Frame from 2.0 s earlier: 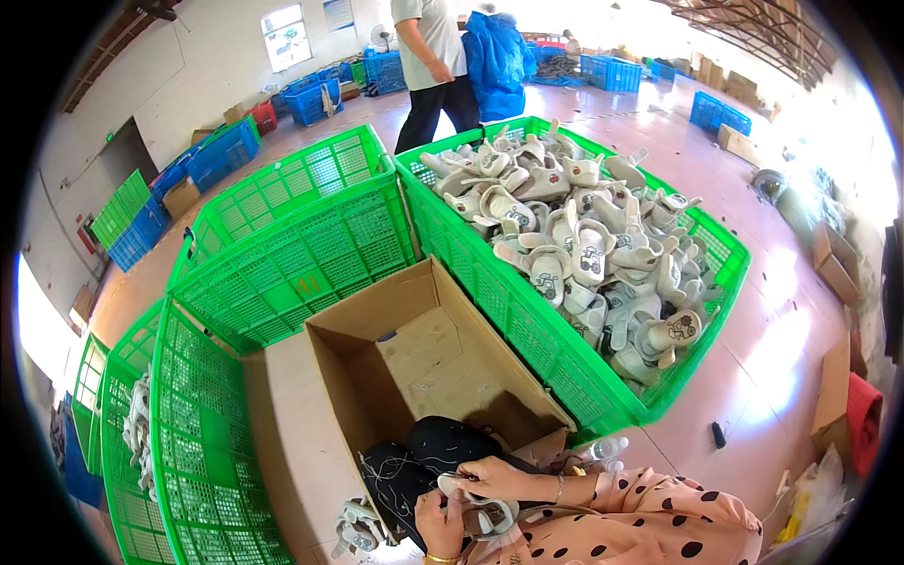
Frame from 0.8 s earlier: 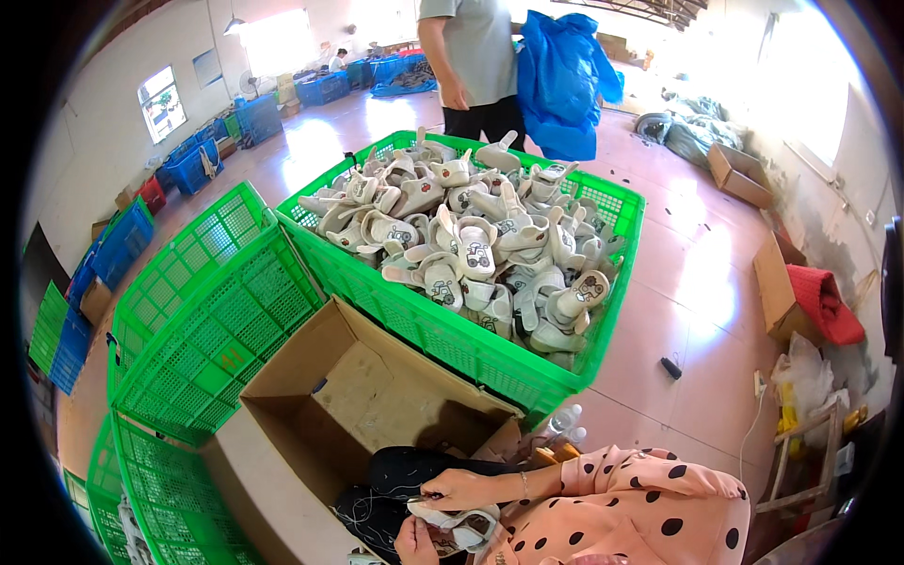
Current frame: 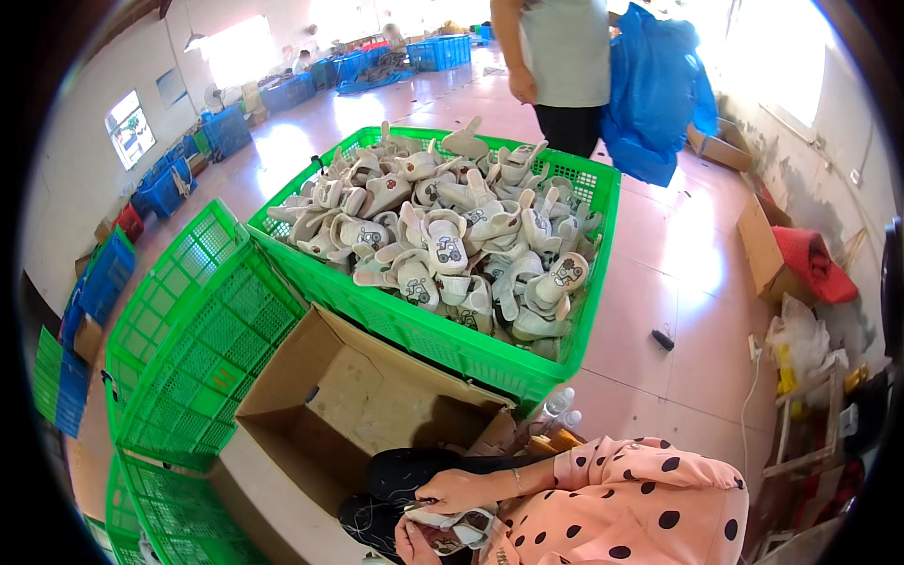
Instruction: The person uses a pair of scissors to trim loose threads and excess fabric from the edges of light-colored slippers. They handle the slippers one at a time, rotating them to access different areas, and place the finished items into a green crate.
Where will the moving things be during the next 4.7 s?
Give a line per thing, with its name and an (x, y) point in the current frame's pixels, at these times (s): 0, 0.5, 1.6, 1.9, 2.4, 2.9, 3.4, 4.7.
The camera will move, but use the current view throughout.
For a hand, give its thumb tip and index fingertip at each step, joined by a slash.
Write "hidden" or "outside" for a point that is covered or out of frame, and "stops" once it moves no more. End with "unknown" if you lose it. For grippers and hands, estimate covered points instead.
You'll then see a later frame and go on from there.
small metal thread scissors: (422, 503) (426, 505) (377, 478) (398, 504) (388, 490) (388, 485) (404, 497) (454, 526)
light grey slipper with tractor print: (455, 528) (455, 528) (418, 534) (417, 537) (413, 525) (409, 519) (412, 519) (487, 534)
left hand: (417, 523)/(419, 516) (422, 524)/(434, 528) (381, 530)/(387, 527) (368, 531)/(376, 528) (387, 530)/(388, 529) (394, 541)/(381, 541) (417, 524)/(363, 517) (466, 541)/(453, 538)
right hand: (424, 511)/(427, 503) (430, 514)/(430, 504) (377, 495)/(385, 496) (398, 524)/(400, 505) (386, 512)/(398, 492) (390, 499)/(388, 485) (406, 513)/(390, 506) (461, 531)/(451, 526)

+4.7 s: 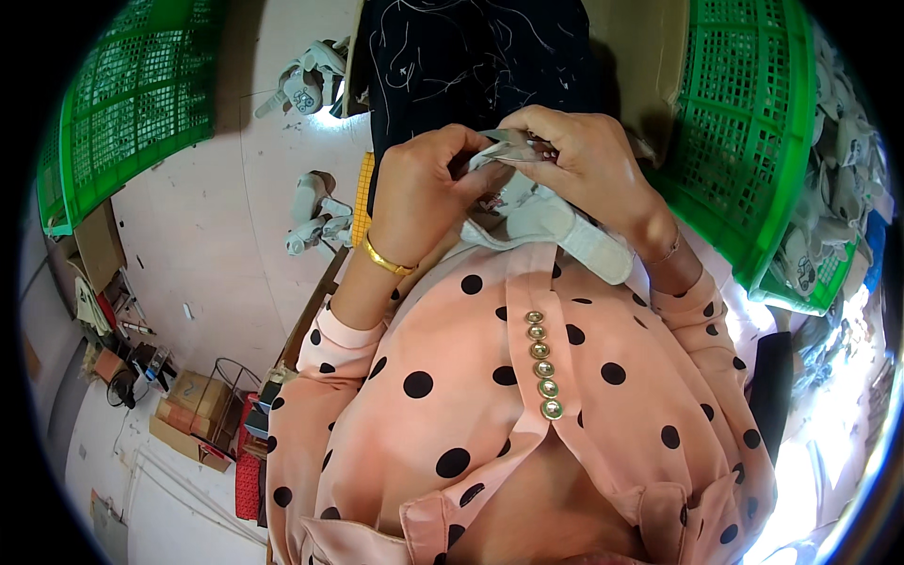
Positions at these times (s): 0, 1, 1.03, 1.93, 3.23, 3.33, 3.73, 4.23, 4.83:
small metal thread scissors: (520, 144) (546, 154) (542, 154) (534, 155) (532, 124) (535, 123) (534, 124) (543, 143) (537, 147)
light grey slipper with tractor print: (523, 202) (515, 206) (514, 207) (510, 214) (520, 201) (514, 200) (517, 195) (510, 159) (505, 156)
left hand: (487, 169)/(482, 146) (478, 166)/(494, 165) (478, 166)/(494, 165) (476, 167)/(493, 163) (466, 146)/(468, 131) (424, 118)/(423, 101) (484, 174)/(482, 150) (488, 189)/(491, 184) (492, 191)/(491, 169)
right hand: (516, 159)/(514, 138) (535, 177)/(577, 152) (534, 178)/(577, 155) (524, 166)/(554, 155) (512, 142)/(537, 147) (516, 142)/(541, 148) (514, 135)/(531, 149) (517, 169)/(527, 184) (514, 166)/(512, 176)

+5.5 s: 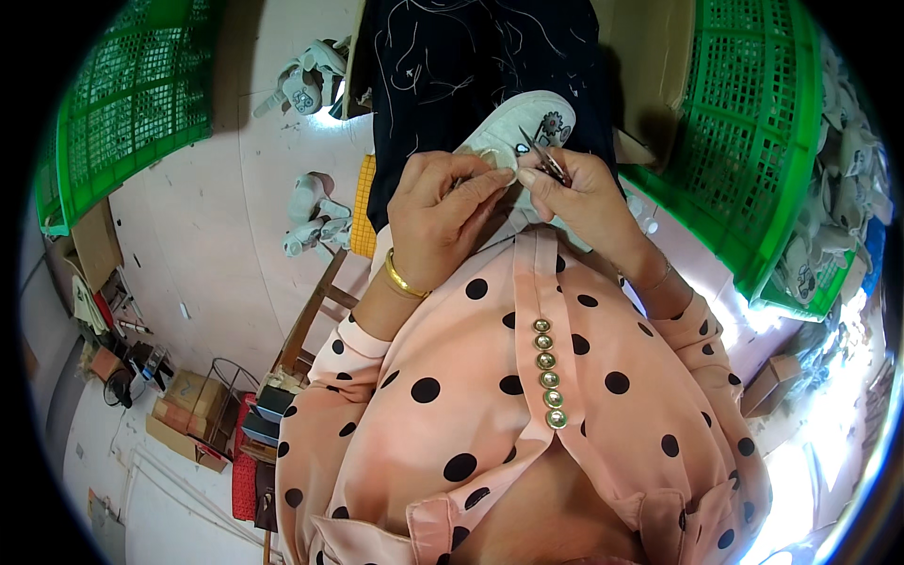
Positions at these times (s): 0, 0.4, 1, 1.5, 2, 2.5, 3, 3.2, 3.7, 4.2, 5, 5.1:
small metal thread scissors: (545, 160) (544, 161) (561, 92) (564, 113) (555, 113) (554, 103) (592, 80) (588, 107) (618, 74) (593, 104) (574, 99) (556, 65)
light grey slipper with tractor print: (514, 153) (507, 151) (512, 161) (514, 163) (514, 163) (515, 163) (526, 140) (531, 140) (527, 137) (531, 138) (535, 116) (540, 94)
left hand: (496, 190)/(505, 171) (460, 189)/(459, 166) (469, 194)/(477, 181) (467, 196)/(479, 183) (473, 197)/(480, 186) (474, 197)/(478, 187) (467, 163)/(484, 146) (479, 160)/(492, 145) (460, 159)/(475, 146) (461, 161)/(475, 146) (481, 72)/(496, 57) (497, 37)/(511, 15)
right hand: (521, 172)/(512, 173) (522, 169)/(520, 157) (556, 103)/(561, 86) (557, 129)/(601, 125) (548, 126)/(597, 123) (546, 119)/(559, 95) (592, 96)/(582, 55) (588, 113)/(570, 76) (592, 79)/(608, 72) (576, 116)/(626, 117) (557, 119)/(579, 59) (563, 79)/(577, 42)

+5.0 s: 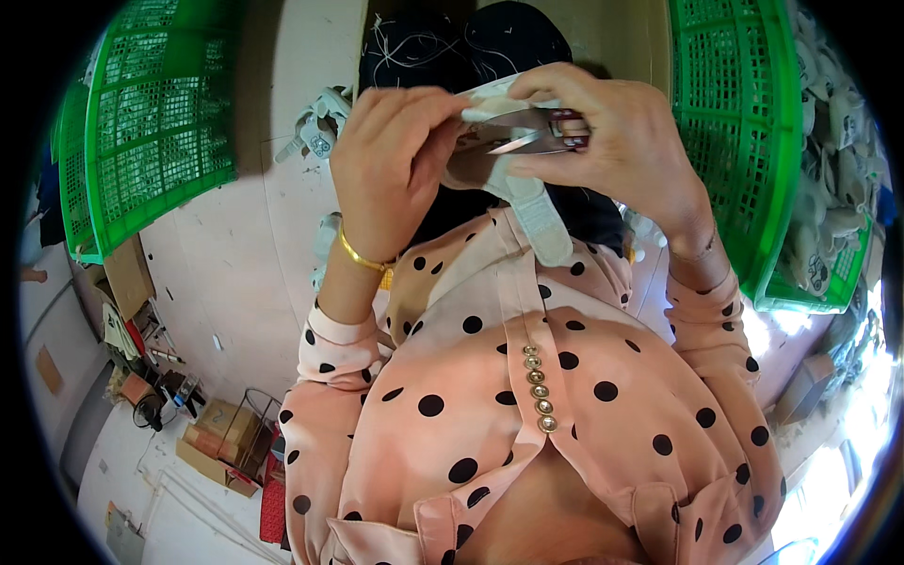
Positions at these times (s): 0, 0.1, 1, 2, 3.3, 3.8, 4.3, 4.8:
small metal thread scissors: (534, 131) (514, 102) (553, 132) (572, 142) (548, 146) (590, 183) (563, 167) (565, 168)
light grey slipper with tractor print: (501, 153) (503, 132) (522, 205) (511, 207) (530, 211) (523, 201) (530, 179) (529, 170)
left hand: (452, 120)/(460, 105) (458, 87)/(464, 66) (499, 154)/(501, 143) (518, 155)/(517, 150) (522, 163)/(525, 158) (478, 121)/(477, 114) (518, 219)/(539, 193) (525, 214)/(530, 190)
right hand: (520, 153)/(533, 93) (524, 114)/(530, 77) (559, 147)/(561, 132) (571, 161)/(619, 153) (589, 150)/(593, 148) (562, 194)/(590, 192) (565, 183)/(579, 179) (560, 186)/(569, 179)

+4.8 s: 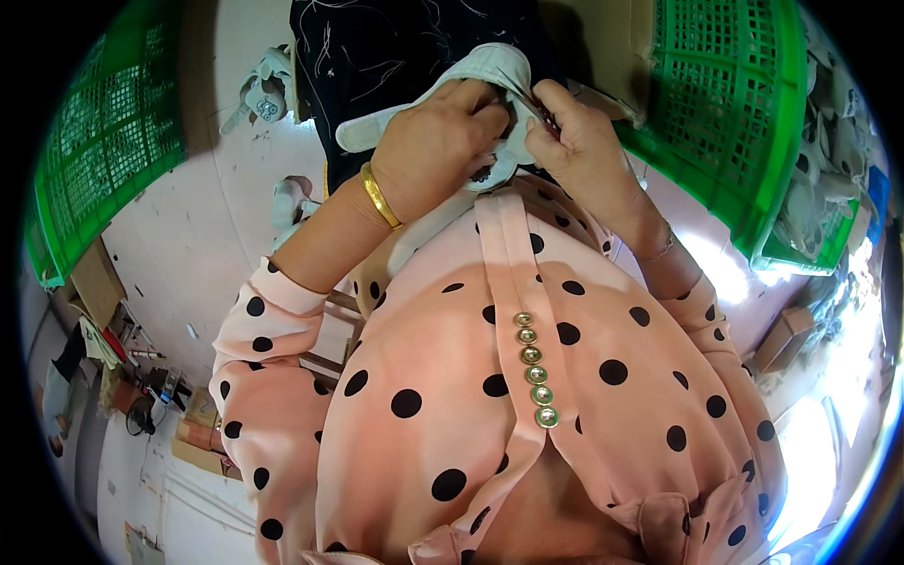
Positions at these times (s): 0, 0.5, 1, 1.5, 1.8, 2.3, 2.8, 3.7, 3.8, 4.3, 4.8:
small metal thread scissors: (534, 106) (564, 117) (554, 152) (557, 148) (555, 150) (552, 151) (556, 133) (697, 86) hidden hidden hidden
light grey slipper with tractor print: (492, 109) (496, 113) (511, 120) (515, 122) (514, 123) (513, 123) (490, 120) (580, 71) (682, 35) hidden hidden
left hand: (488, 159)/(493, 131) (484, 191)/(502, 169) (504, 189)/(518, 173) (510, 197)/(509, 183) (511, 197)/(511, 180) (511, 193)/(517, 180) (487, 196)/(500, 176) (266, 120)/(273, 117) (268, 128)/(275, 127) (284, 69)/(278, 74) (296, 62)/(277, 80)
right hand: (529, 125)/(539, 118) (545, 127)/(561, 114) (555, 170)/(606, 177) (576, 171)/(600, 177) (561, 162)/(599, 176) (550, 164)/(592, 171) (529, 150)/(573, 142) (661, 91)/(650, 81) (752, 93)/(743, 91) unknown

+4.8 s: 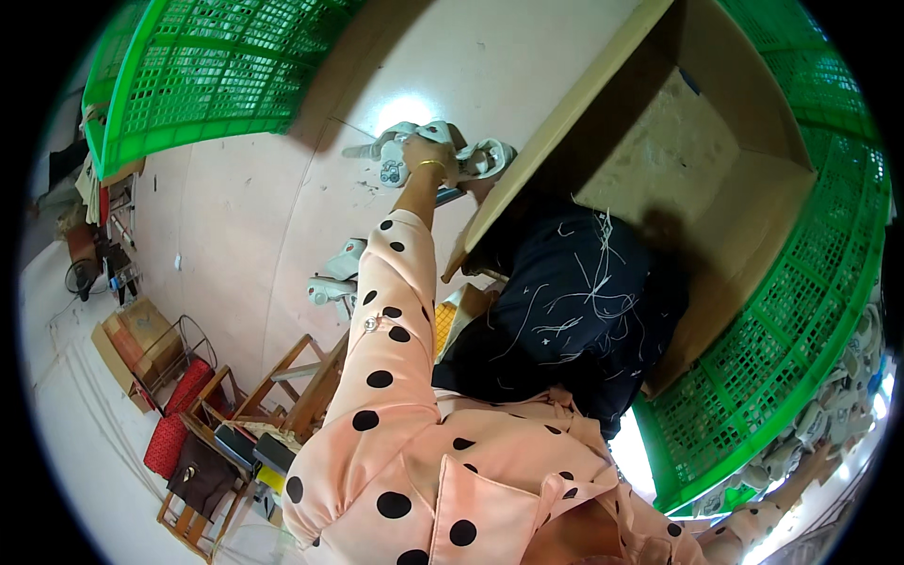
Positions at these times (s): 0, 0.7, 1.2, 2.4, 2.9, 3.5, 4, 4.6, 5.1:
small metal thread scissors: hidden (770, 406) hidden (594, 421) (582, 420) (630, 399) (629, 405) (622, 414) (622, 416)
light grey slipper with strap: (439, 145) (535, 415) (592, 413) (561, 456) (571, 462) (579, 429) (585, 440) (581, 444) (581, 446)
left hand: (454, 145)/(426, 141) (535, 412)/(559, 383) (570, 451)/(589, 422) (561, 415)/(564, 410) (571, 412)/(574, 417) (559, 429)/(582, 373) (567, 416)/(578, 400) (583, 415)/(585, 411) (575, 416)/(580, 404)
right hand: (828, 446)/(827, 444) (760, 397)/(757, 360) (670, 384)/(663, 356) (584, 443)/(578, 424) (575, 437)/(598, 427) (612, 420)/(623, 398) (604, 421)/(615, 392) (598, 423)/(611, 399) (596, 423)/(609, 398)

